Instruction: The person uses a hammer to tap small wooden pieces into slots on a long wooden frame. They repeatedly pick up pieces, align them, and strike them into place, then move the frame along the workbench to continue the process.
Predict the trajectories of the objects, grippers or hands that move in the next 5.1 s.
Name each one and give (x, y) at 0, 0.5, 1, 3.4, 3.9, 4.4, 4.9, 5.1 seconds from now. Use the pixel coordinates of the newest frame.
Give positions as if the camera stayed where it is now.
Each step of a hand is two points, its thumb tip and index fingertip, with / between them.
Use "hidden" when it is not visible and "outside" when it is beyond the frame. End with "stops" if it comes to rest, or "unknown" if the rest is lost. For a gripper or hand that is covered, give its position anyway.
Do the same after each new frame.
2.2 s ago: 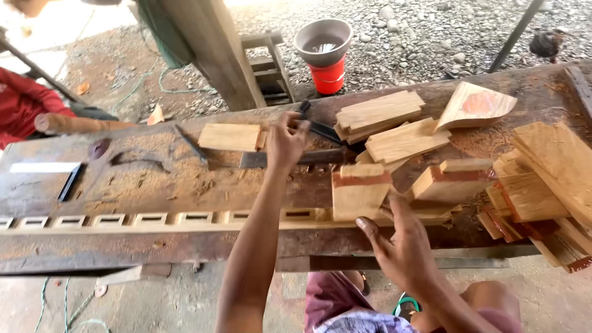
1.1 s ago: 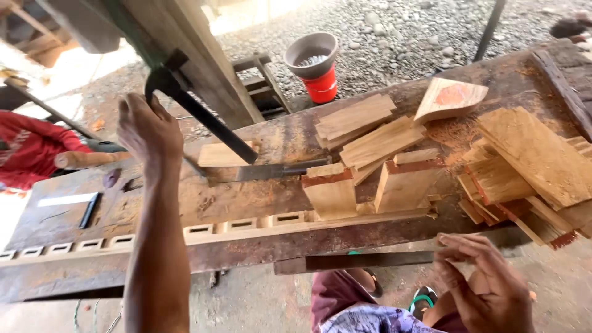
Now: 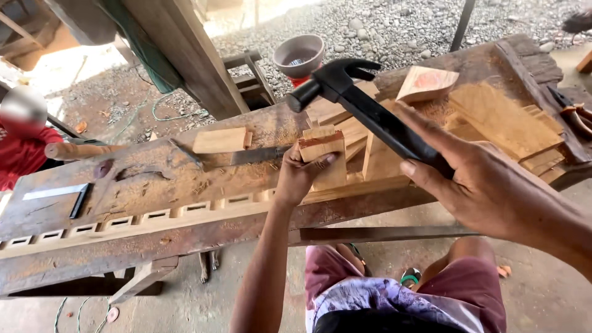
black claw hammer: (370, 113) (343, 118) (501, 153) hidden (459, 207) (394, 91) (354, 87) (348, 68)
tenoned wooden slat: (324, 157) (309, 152) (461, 69) stops
tenoned wooden slat: hidden hidden hidden (305, 102) (313, 100) (319, 111) (310, 117) (311, 119)
left hand: (334, 156)/(331, 142) (323, 163)/(321, 145) (299, 196)/(284, 181) (336, 112)/(297, 104) (344, 116)/(301, 104) (350, 127)/(305, 107) (344, 130)/(295, 110) (344, 134)/(290, 114)
right hand: (405, 175)/(404, 113) (390, 186)/(378, 132) (514, 212)/(531, 161) unknown

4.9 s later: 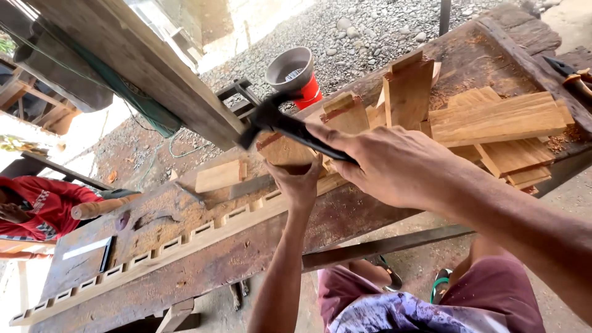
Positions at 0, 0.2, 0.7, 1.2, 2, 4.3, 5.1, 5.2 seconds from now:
black claw hammer: (296, 130) (283, 117) (293, 119) (299, 127) (355, 116) (525, 121) (322, 112) (375, 84)
tenoned wooden slat: (285, 150) (288, 150) (288, 150) (288, 152) (290, 152) (296, 156) stops
left hand: (320, 154)/(271, 146) (322, 157)/(268, 150) (324, 157)/(271, 147) (324, 157)/(265, 151) (322, 160)/(264, 153) (250, 161)/(221, 164) (265, 169)/(210, 182) (274, 165)/(215, 174)
right hand: (337, 164)/(316, 123) (335, 160)/(309, 116) (338, 165)/(314, 119) (341, 164)/(317, 122) (399, 172)/(387, 114) (517, 193)/(523, 160) (371, 192)/(367, 115) (419, 177)/(420, 95)

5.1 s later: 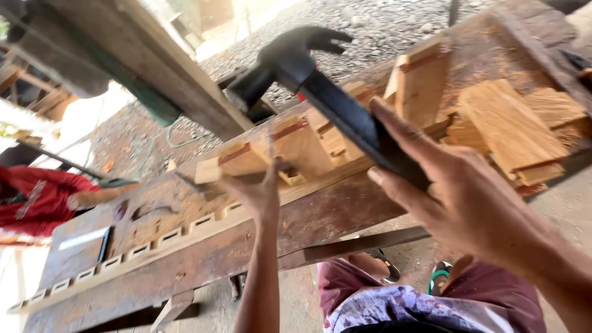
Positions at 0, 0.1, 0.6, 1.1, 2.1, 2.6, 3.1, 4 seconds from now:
black claw hammer: (333, 104) (388, 77) (579, 47) (524, 48) hidden hidden hidden (270, 144)
tenoned wooden slat: (350, 130) (350, 130) (380, 130) (369, 130) (362, 126) stops
tenoned wooden slat: (243, 163) (244, 167) (254, 171) stops
tenoned wooden slat: hidden hidden hidden hidden (438, 190) (177, 205) (178, 204) (197, 196)
left hand: (272, 159)/(217, 171) (281, 156)/(223, 163) (418, 91)/(399, 85) (408, 98)/(379, 87) (459, 239)/(373, 178) (198, 188)/(171, 208) (204, 190)/(167, 204) (243, 192)/(191, 199)
right hand: (379, 187)/(379, 108) (428, 173)/(434, 90) (572, 133)/outside (547, 135)/(590, 52) unknown

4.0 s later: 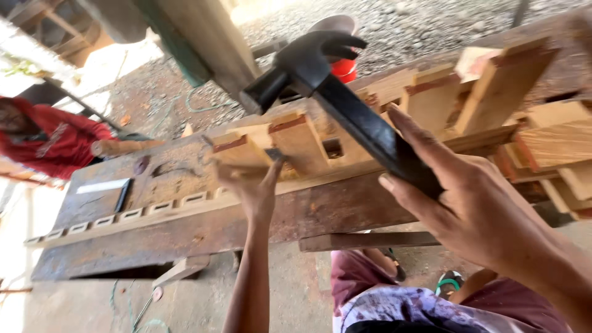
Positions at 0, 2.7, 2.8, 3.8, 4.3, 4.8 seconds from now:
black claw hammer: (350, 111) hidden (381, 93) (182, 162) (177, 156) (180, 152)
tenoned wooden slat: hidden (187, 170) (190, 168) (197, 176) stops
left hand: (277, 163)/(222, 159) (219, 171)/(165, 179) (221, 173)/(166, 180) (228, 176)/(182, 170) (231, 173)/(178, 181) (229, 176)/(180, 179)

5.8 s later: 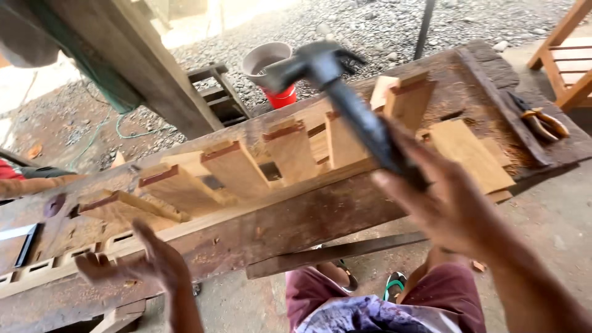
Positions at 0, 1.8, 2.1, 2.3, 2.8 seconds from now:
black claw hammer: (352, 109) hidden hidden hidden (229, 119)
tenoned wooden slat: hidden (37, 269) (43, 264) (52, 253) (79, 243)
left hand: (144, 219)/(97, 243) (50, 259)/(22, 269) (57, 257)/(26, 264) (79, 248)/(30, 257) (117, 241)/(55, 250)

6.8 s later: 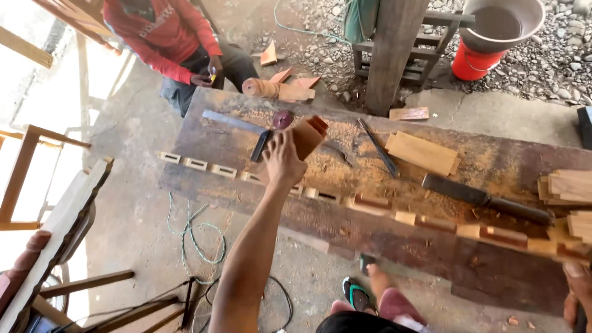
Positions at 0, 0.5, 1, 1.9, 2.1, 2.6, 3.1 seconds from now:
black claw hammer: hidden hidden outside outside (467, 287) (352, 213) (348, 214)
tenoned wooden slat: (305, 139) (325, 149) (323, 155) (321, 175) (322, 182) (323, 198) (328, 205)
tenoned wooden slat: (316, 128) (335, 143) stops
left hand: (302, 167)/(285, 131) (321, 170)/(314, 140) (340, 167)/(320, 148) (344, 191)/(301, 165) (348, 199)/(305, 171) (348, 207)/(320, 181) (346, 210)/(327, 192)

